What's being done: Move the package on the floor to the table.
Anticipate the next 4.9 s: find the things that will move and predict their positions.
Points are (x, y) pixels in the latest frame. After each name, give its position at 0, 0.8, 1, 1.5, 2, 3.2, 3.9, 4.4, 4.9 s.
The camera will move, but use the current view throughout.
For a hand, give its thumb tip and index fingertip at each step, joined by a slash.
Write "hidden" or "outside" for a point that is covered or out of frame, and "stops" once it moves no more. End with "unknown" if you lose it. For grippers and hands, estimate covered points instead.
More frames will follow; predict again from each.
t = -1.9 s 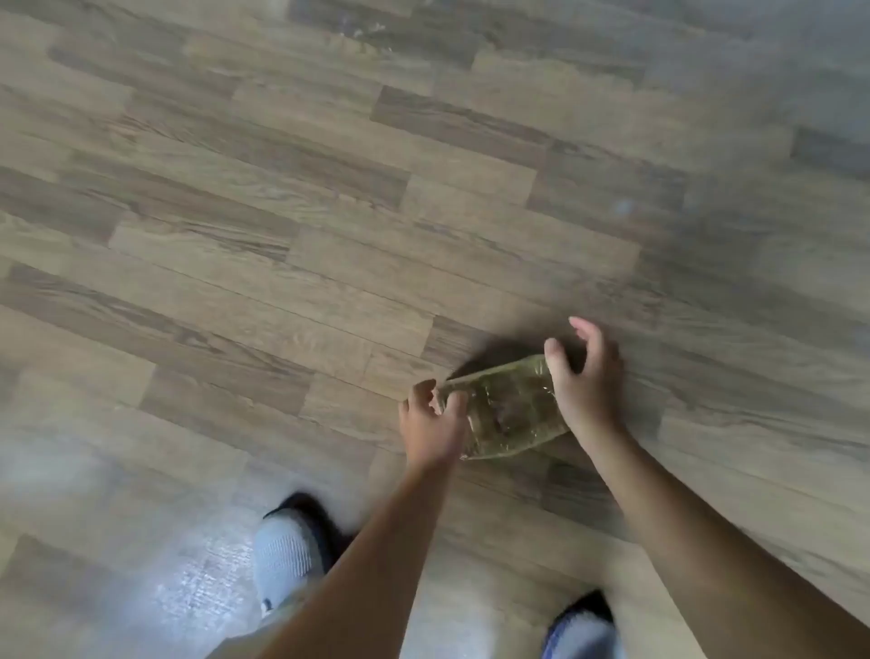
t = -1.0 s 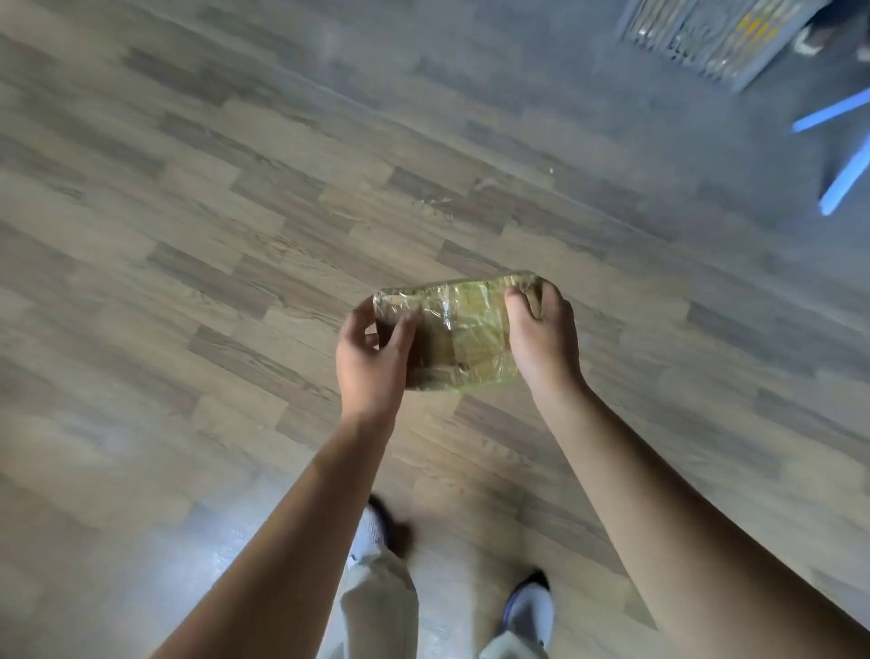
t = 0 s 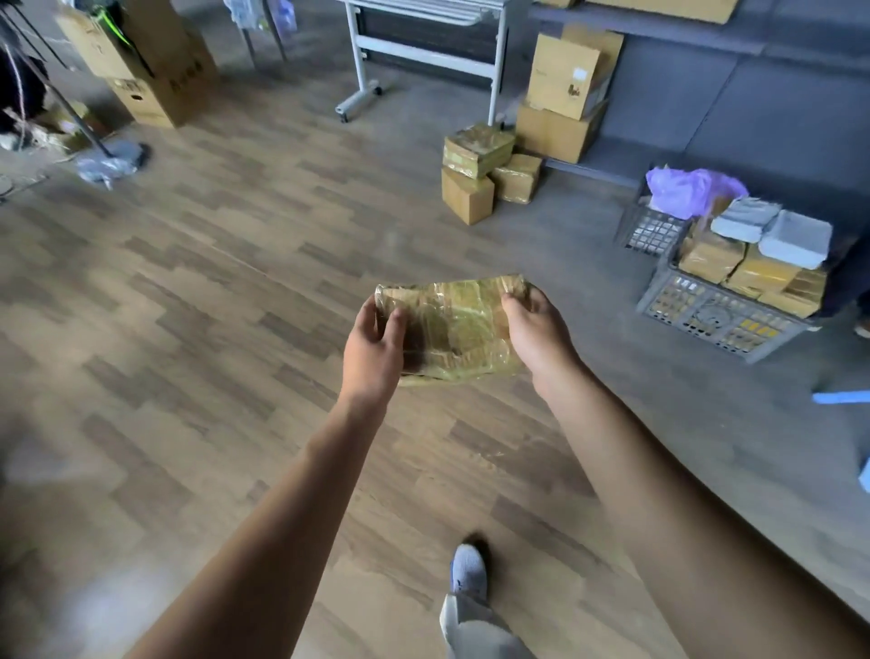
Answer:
small tape-wrapped packet: (453, 327) (415, 78) (400, 49) outside outside (412, 1) (430, 87) (427, 164) (432, 162)
left hand: (399, 306)/(398, 301) (387, 65)/(380, 64) (376, 25)/(373, 41) outside outside (415, 2)/outside (439, 75)/(443, 84) (432, 161)/(432, 161) (448, 158)/(446, 160)
right hand: (511, 290)/(505, 287) (448, 50)/(458, 45) (426, 17)/(429, 19) outside outside outside/(421, 9) (432, 87)/(439, 93) (422, 164)/(435, 164) (440, 162)/(445, 166)

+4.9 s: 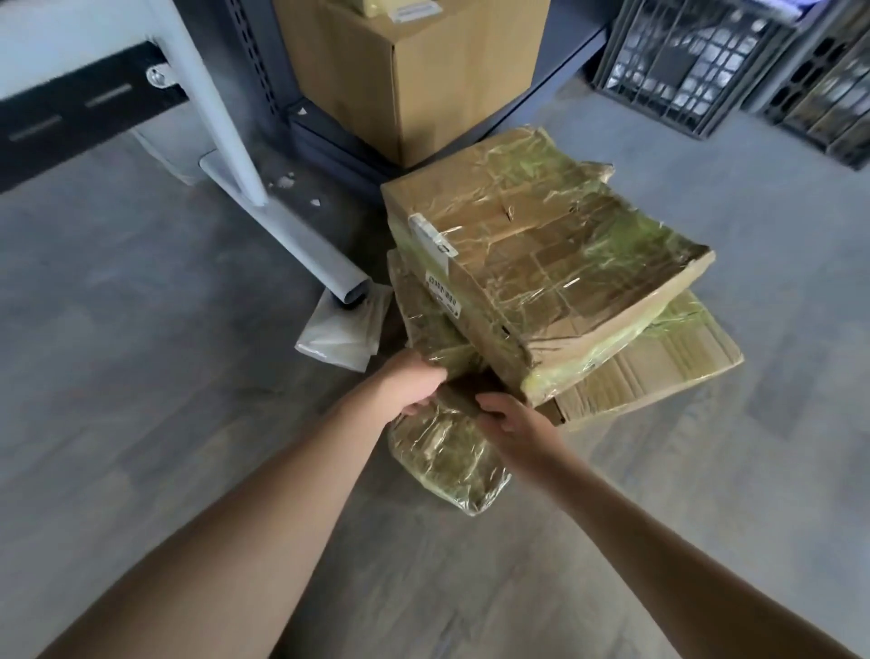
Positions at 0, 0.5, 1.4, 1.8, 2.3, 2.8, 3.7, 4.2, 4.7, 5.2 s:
large taped box with white labels: (540, 258) (540, 258) (512, 227) (550, 229) hidden hidden hidden hidden hidden hidden
left hand: (439, 375)/(440, 384) (495, 263)/(480, 304) (485, 287)/(473, 294) (459, 133)/(434, 194) unknown
right hand: (476, 414)/(474, 397) (527, 378)/(511, 369) (605, 250)/(659, 216) (728, 235)/(723, 263) unknown

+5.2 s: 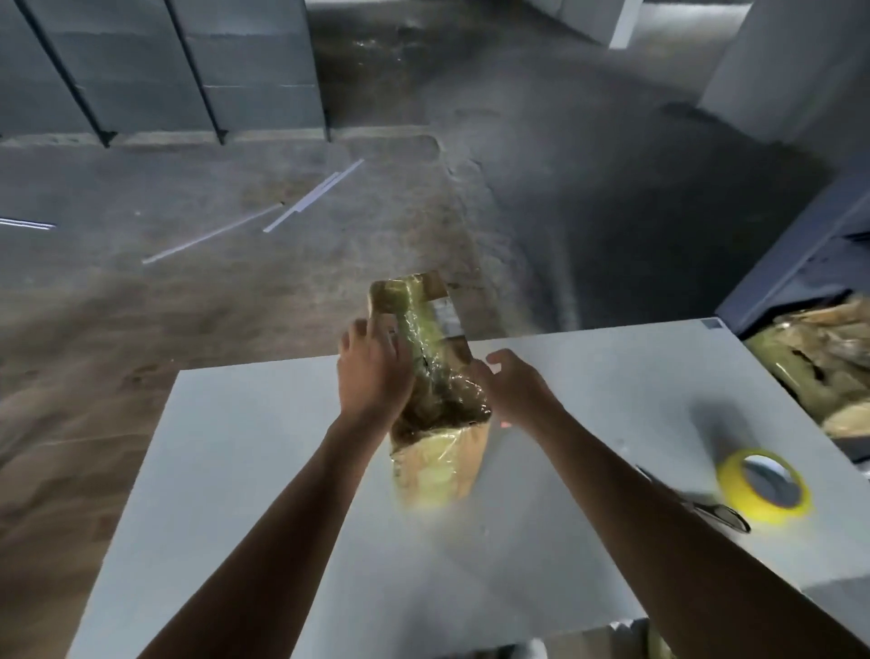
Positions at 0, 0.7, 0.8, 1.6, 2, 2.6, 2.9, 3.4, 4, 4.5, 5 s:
large taped box with white labels: (431, 390) (406, 388) stops
brown cardboard box with taped seam: outside outside outside outside outside outside outside outside outside (706, 461) (565, 391)
left hand: (395, 330)/(389, 324) (738, 531)/(738, 515) (809, 590)/(808, 575) outside outside outside outside outside outside (860, 533)/(706, 444) (633, 417)/(576, 352)
right hand: (469, 354)/(486, 354) (807, 559)/(797, 565) outside/(860, 611) outside outside outside outside outside outside (772, 500)/(867, 428) (611, 385)/(657, 337)

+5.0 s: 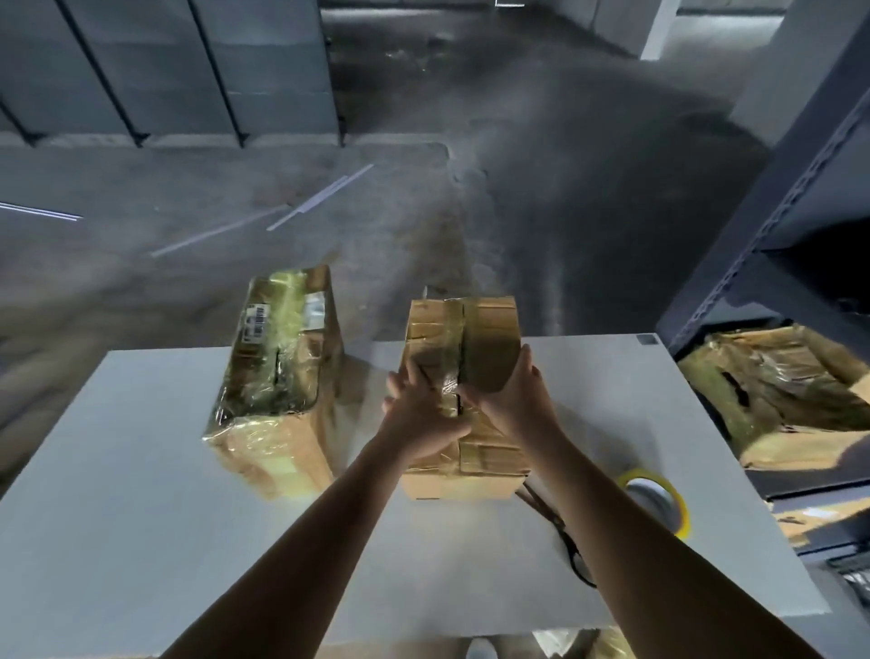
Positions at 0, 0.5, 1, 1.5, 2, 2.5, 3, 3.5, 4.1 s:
brown cardboard box with taped seam: (464, 397) (426, 389) (417, 370) stops
left hand: (467, 423)/(427, 354) (438, 379)/(396, 349) (491, 420)/(490, 397) (694, 639)/(703, 613) outside outside (674, 649)/(669, 631) outside outside
right hand: (454, 389)/(521, 344) (447, 343)/(469, 321) (535, 408)/(535, 395) (754, 645)/(731, 629) outside outside outside outside outside

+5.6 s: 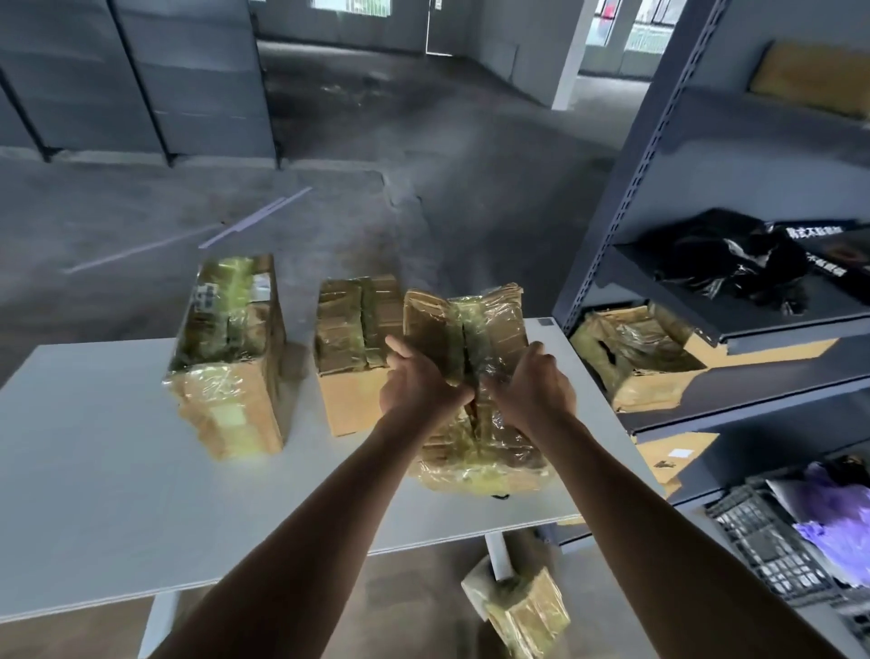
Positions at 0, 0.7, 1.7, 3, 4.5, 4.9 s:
crumpled box with yellow tape: (473, 390) (465, 318) (458, 341) stops
small taped cardboard box: (527, 614) (527, 614) (527, 614) (529, 607) (540, 629) (491, 585)
left hand: (473, 388)/(386, 332) (426, 321)/(429, 304) (491, 411)/(496, 401) (538, 609)/(536, 619) outside (529, 652)/outside
right hand: (485, 373)/(527, 355) (463, 314)/(491, 304) (531, 398)/(535, 403) (568, 635)/(561, 636) outside (537, 627)/(567, 611)

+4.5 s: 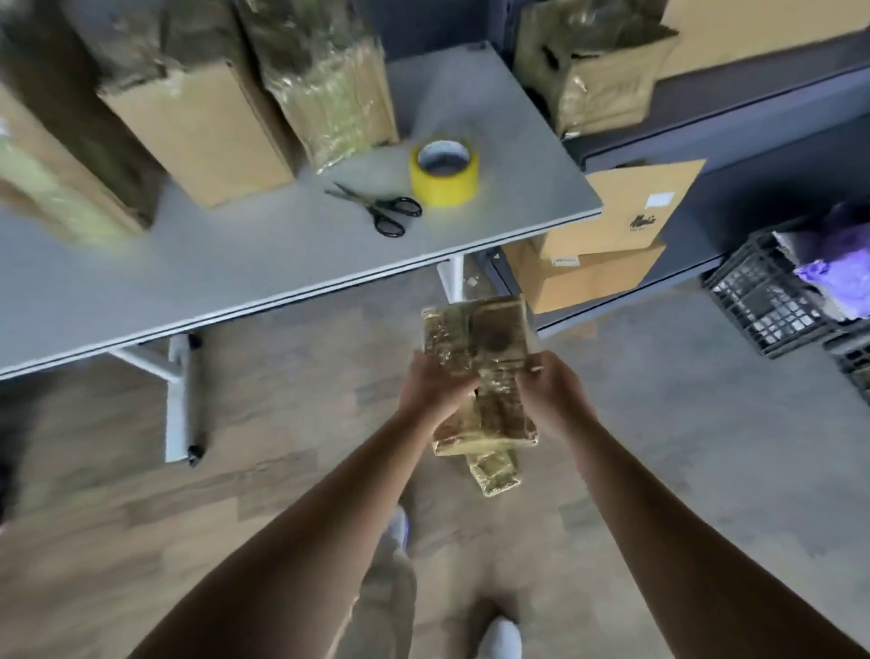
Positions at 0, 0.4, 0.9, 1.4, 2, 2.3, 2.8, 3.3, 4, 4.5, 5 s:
small taped cardboard box: (478, 376) (349, 323) (85, 214) outside outside outside outside outside outside hidden hidden
left hand: (484, 376)/(458, 379) (331, 310)/(304, 344) outside outside outside outside outside outside (161, 204)/(191, 202) (429, 320)/(434, 320) (487, 417)/(489, 415)
right hand: (516, 364)/(521, 367) (347, 289)/(403, 282) (64, 170)/(140, 161) outside outside outside outside outside (207, 201)/(212, 208) (453, 348)/(443, 349) (520, 439)/(516, 432)

